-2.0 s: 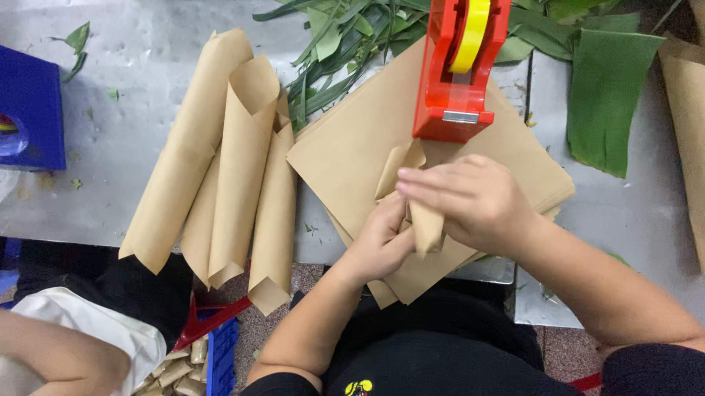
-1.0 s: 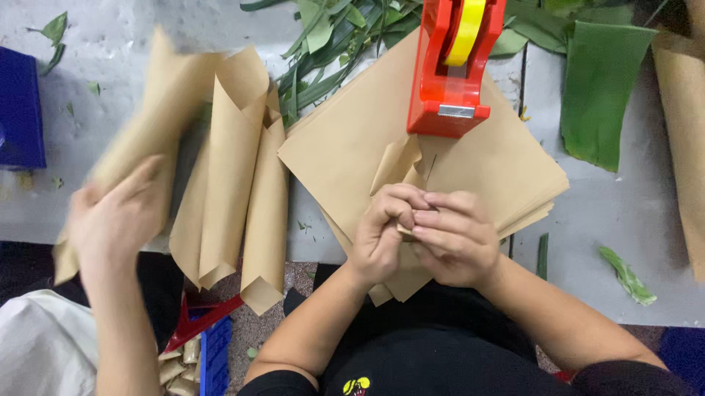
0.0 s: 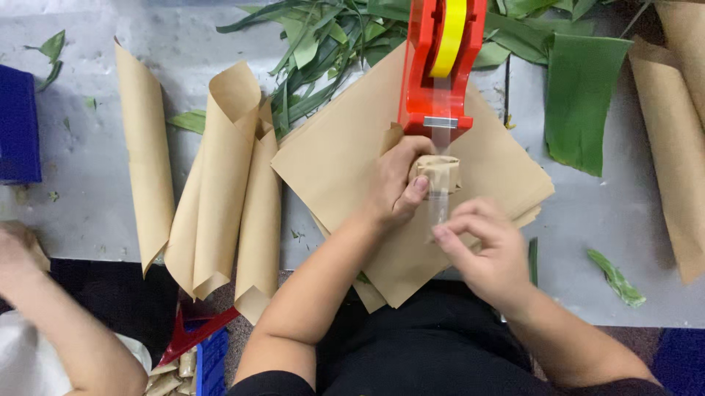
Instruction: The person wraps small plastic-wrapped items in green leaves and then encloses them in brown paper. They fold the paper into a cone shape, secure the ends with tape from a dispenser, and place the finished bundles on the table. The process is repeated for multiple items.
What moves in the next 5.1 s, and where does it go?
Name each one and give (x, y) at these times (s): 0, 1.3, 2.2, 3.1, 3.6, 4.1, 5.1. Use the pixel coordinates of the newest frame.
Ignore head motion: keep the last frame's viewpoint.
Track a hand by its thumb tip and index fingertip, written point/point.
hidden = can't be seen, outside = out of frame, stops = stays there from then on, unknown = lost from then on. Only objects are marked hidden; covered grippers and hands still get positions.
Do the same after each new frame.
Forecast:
brown paper-wrapped bundle: (436, 174) (446, 183) (429, 187) (432, 231) (421, 212) (414, 224) (424, 175)
left hand: (429, 176)/(431, 144) (417, 247)/(403, 188) (415, 219)/(407, 160) (432, 255)/(443, 225) (418, 218)/(428, 194) (404, 212)/(406, 213) (423, 176)/(425, 145)
right hand: (437, 230)/(441, 231) (451, 238)/(449, 186) (435, 204)/(444, 164) (430, 222)/(414, 196) (423, 226)/(433, 156) (417, 226)/(418, 211) (441, 203)/(448, 207)

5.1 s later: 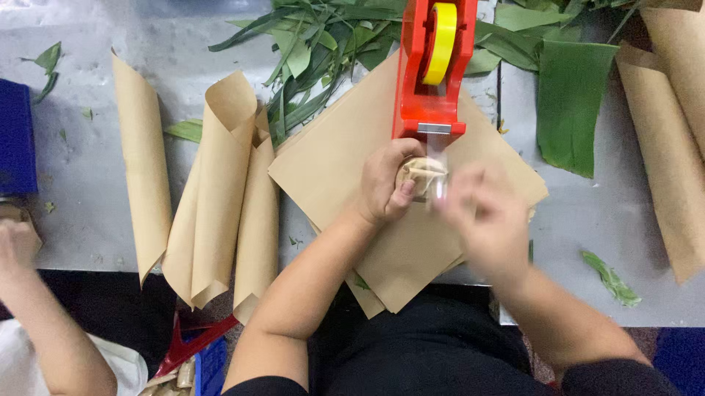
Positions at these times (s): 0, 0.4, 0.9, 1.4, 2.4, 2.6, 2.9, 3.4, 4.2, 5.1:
brown paper-wrapped bundle: (422, 178) (434, 173) (479, 217) hidden hidden hidden hidden hidden hidden hidden
brown paper-wrapped bundle: (680, 66) (680, 66) (680, 66) outside (377, 274) (413, 221) (404, 210) (400, 209) (498, 219) (506, 250)
left hand: (421, 179)/(423, 148) (429, 171)/(443, 142) (487, 253)/(465, 183) (456, 236)/(457, 206) (371, 267)/(357, 208) (388, 260)/(382, 196) (418, 241)/(405, 191) (398, 220)/(397, 203) (421, 239)/(422, 223) (416, 254)/(432, 242)
right hand: (439, 205)/(446, 209) (429, 201)/(429, 198) (466, 231)/(480, 184) (689, 118)/outside (374, 224)/(348, 204) (388, 186)/(362, 189) (421, 235)/(420, 187) (420, 219)/(416, 200) (406, 274)/(439, 190) (410, 281)/(401, 205)

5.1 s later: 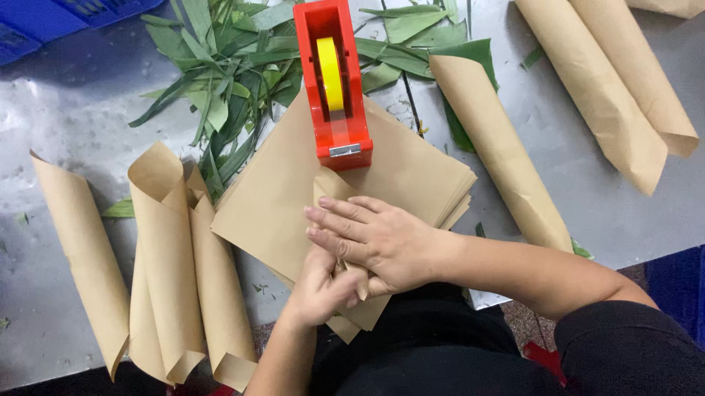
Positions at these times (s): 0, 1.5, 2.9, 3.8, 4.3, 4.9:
brown paper-wrapped bundle: (344, 247) (331, 222) (347, 221) (354, 217) (360, 219) (354, 252)
left hand: (358, 263)/(371, 248) (332, 230)/(337, 202) (360, 255)/(313, 207) (355, 244)/(343, 229) (358, 262)/(336, 215) (376, 267)/(362, 251)
right hand: (351, 292)/(315, 224) (343, 136)/(348, 135) (396, 239)/(365, 229) (358, 234)/(356, 213) (370, 238)/(387, 183) (360, 283)/(351, 191)

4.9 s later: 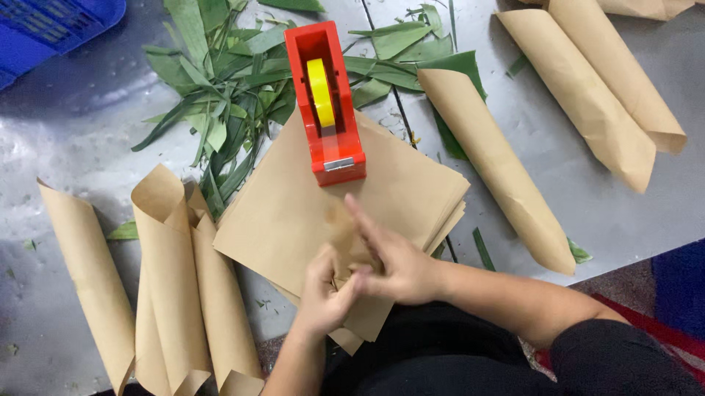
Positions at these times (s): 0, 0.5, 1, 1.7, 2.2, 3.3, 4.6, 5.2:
brown paper-wrapped bundle: (352, 259) (363, 278) (356, 264) (352, 265) (367, 268) (338, 206) (351, 249) (287, 231)
rolled brown paper bundle: (497, 169) (497, 169) (497, 169) (497, 169) (497, 169) (497, 169) (466, 124) (521, 154)
left hand: (375, 273)/(361, 259) (358, 273)/(374, 258) (351, 269)/(363, 247) (348, 281)/(342, 278) (353, 272)/(360, 251) (329, 208)/(323, 172) (352, 269)/(322, 232) (300, 247)/(255, 224)
right hand: (358, 287)/(346, 199) (357, 309)/(325, 245) (362, 274)/(346, 248) (355, 289)/(350, 287) (364, 282)/(364, 237) (358, 246)/(360, 242) (463, 165)/(482, 127) (538, 147)/(498, 140)

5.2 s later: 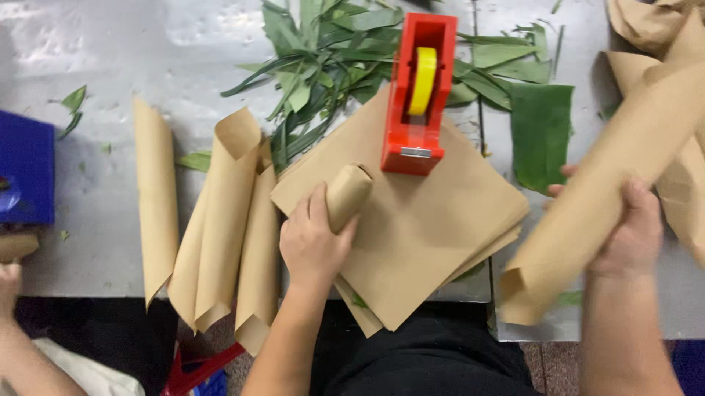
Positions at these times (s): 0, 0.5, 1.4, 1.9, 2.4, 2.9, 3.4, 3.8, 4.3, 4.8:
brown paper-wrapped bundle: (346, 198) (351, 182) stops
rolled brown paper bundle: (606, 187) (416, 236) (433, 233) (428, 229) (408, 209) (415, 211) (432, 234) (402, 249) (393, 200) (393, 213)
left hand: (354, 217)/(322, 182) (413, 287)/(395, 226) (419, 259)/(420, 211) (23, 125)/outside (373, 243)/(365, 188) (405, 230)/(390, 220) (423, 255)/(412, 200) (402, 245)/(391, 231) (388, 225)/(385, 215) (390, 229)/(386, 195)
right hand: (629, 184)/(583, 168) (463, 245)/(476, 200) (439, 242)/(426, 192) (418, 252)/(421, 203) (416, 221)/(422, 192) (416, 227)/(425, 212) (439, 255)/(435, 222) (411, 243)/(413, 230) (403, 224)/(390, 211) (420, 224)/(409, 196)

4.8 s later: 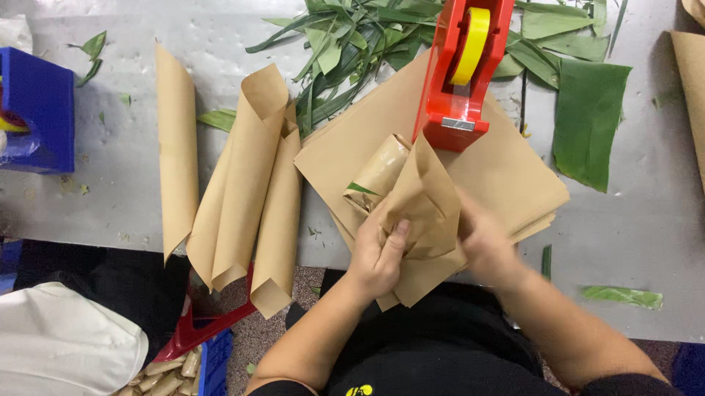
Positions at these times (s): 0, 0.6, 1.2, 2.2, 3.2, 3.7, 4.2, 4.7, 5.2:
rolled brown paper bundle: (421, 215) (420, 201) (430, 241) (425, 231) (456, 177) (468, 167) (478, 197) (474, 277) (462, 247)
left hand: (415, 231)/(413, 192) (419, 227)/(422, 223) (443, 271)/(444, 261) (405, 227)/(414, 225) (444, 176)/(442, 139) (460, 152)/(472, 146) (478, 237)/(440, 182) (446, 259)/(449, 249) (462, 269)/(452, 238)
right hand: (446, 224)/(436, 193) (424, 227)/(456, 171) (435, 247)/(417, 222) (430, 234)/(434, 223) (457, 230)/(460, 231) (465, 200)/(466, 203) (524, 221)/(476, 204) (455, 274)/(469, 250) (476, 258)/(469, 211)

